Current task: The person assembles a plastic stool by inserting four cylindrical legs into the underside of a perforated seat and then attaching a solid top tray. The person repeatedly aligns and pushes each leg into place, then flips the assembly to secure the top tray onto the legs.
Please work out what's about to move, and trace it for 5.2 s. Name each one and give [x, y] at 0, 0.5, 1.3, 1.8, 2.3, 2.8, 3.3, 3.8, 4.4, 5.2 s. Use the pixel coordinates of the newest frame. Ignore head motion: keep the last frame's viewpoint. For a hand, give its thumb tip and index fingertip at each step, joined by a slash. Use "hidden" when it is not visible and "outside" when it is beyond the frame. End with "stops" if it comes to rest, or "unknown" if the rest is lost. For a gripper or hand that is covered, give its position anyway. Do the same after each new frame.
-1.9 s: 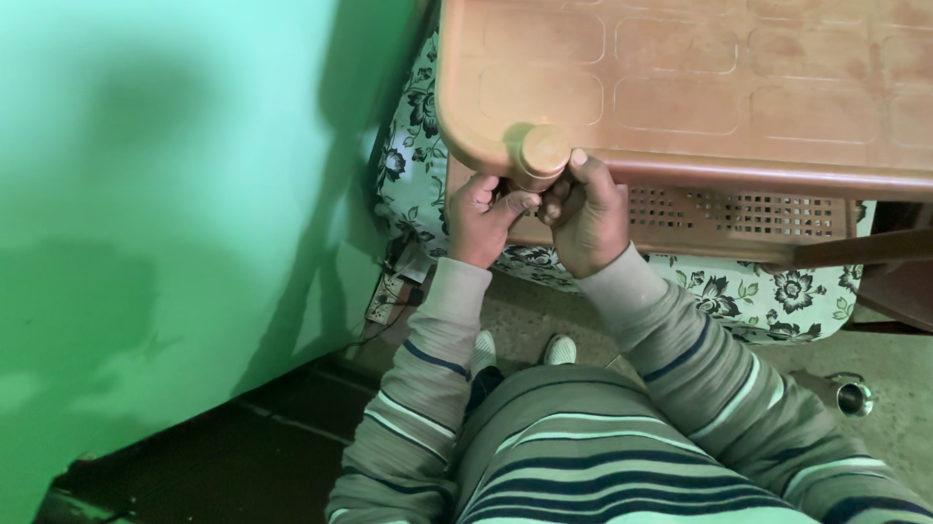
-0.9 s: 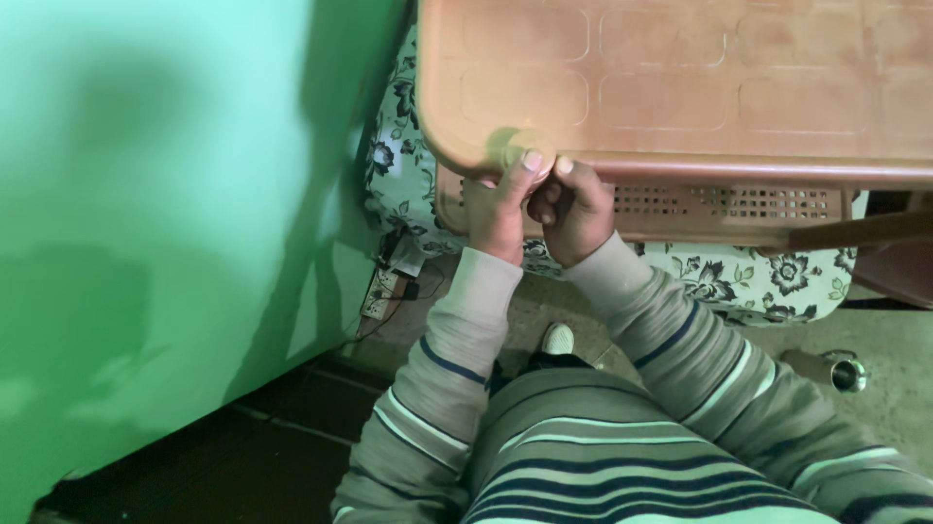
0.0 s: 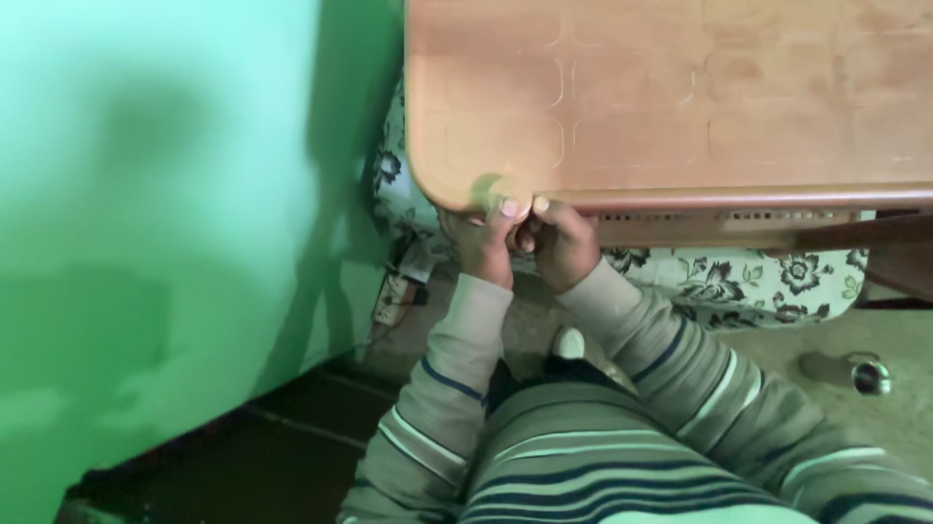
solid brown plastic top tray: [674, 96] [678, 80] [672, 88] [689, 81] [734, 83] [771, 122] [776, 130] [811, 126] [890, 143] outside
left hand: [514, 210]/[509, 199] [512, 152]/[512, 150] [466, 117]/[474, 118] [464, 133]/[463, 125] [624, 199]/[543, 163] [730, 222]/[722, 213] [869, 258]/[864, 264] outside outside outside
right hand: [552, 211]/[541, 209] [563, 153]/[529, 166] [544, 144]/[505, 161] [581, 141]/[546, 165] [635, 147]/[590, 174] [796, 210]/[761, 231] outside outside outside outside

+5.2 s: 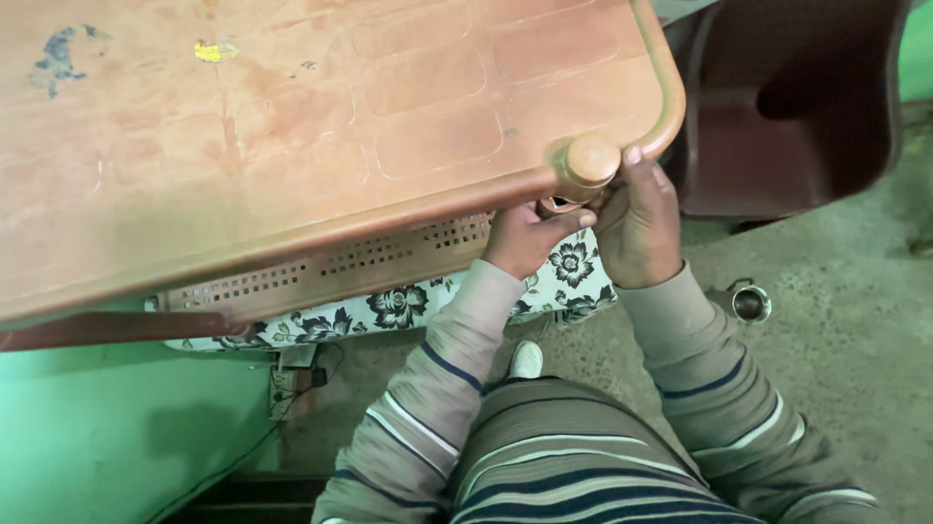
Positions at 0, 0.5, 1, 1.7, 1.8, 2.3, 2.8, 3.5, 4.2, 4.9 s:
solid brown plastic top tray: [313, 116] [315, 107] [314, 112] [315, 110] [311, 107] [312, 110] [316, 116] [312, 127] [333, 150] [325, 143]
left hand: [591, 219]/[584, 183] [602, 208]/[590, 175] [602, 207]/[591, 174] [602, 209]/[592, 179] [601, 211]/[593, 182] [597, 213]/[586, 179] [589, 218]/[581, 172] [562, 176]/[566, 163] [564, 203]/[567, 191] [564, 205]/[569, 202]
right hand: [641, 151]/[606, 139] [643, 141]/[607, 129] [640, 140]/[610, 123] [627, 147]/[592, 142] [625, 144]/[593, 140] [625, 152]/[591, 144] [623, 163]/[583, 152] [617, 160]/[551, 156] [603, 179]/[553, 195] [600, 190]/[550, 196]

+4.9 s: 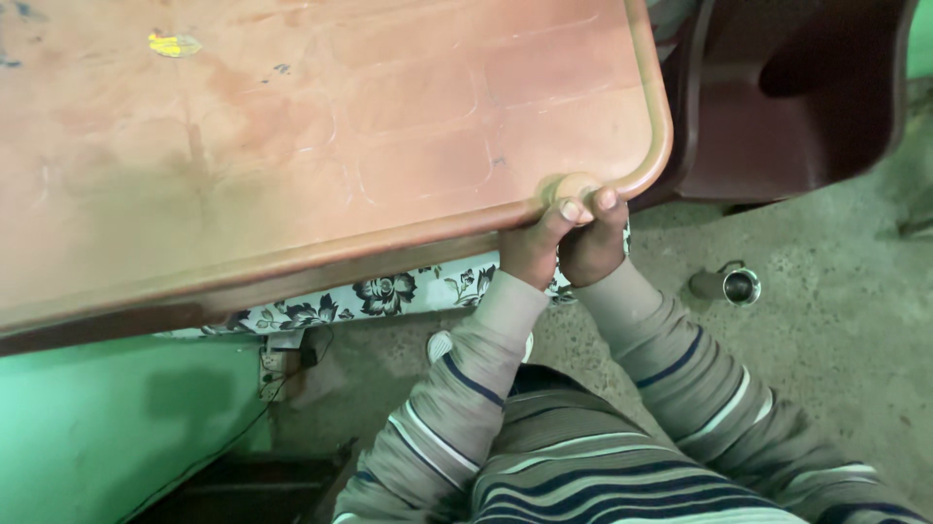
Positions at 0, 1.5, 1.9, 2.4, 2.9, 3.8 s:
solid brown plastic top tray: [313, 131] [228, 31] [200, 26] [202, 23] [194, 32] outside
left hand: [575, 206]/[578, 200] [251, 164]/[266, 149] [233, 158]/[232, 160] [203, 138]/[202, 140] [177, 130]/[182, 132] [266, 174]/[283, 192]
right hand: [615, 193]/[559, 194] [374, 156]/[357, 164] [320, 124]/[320, 131] [311, 130]/[316, 134] [300, 125]/[304, 128] [294, 146]/[283, 159]

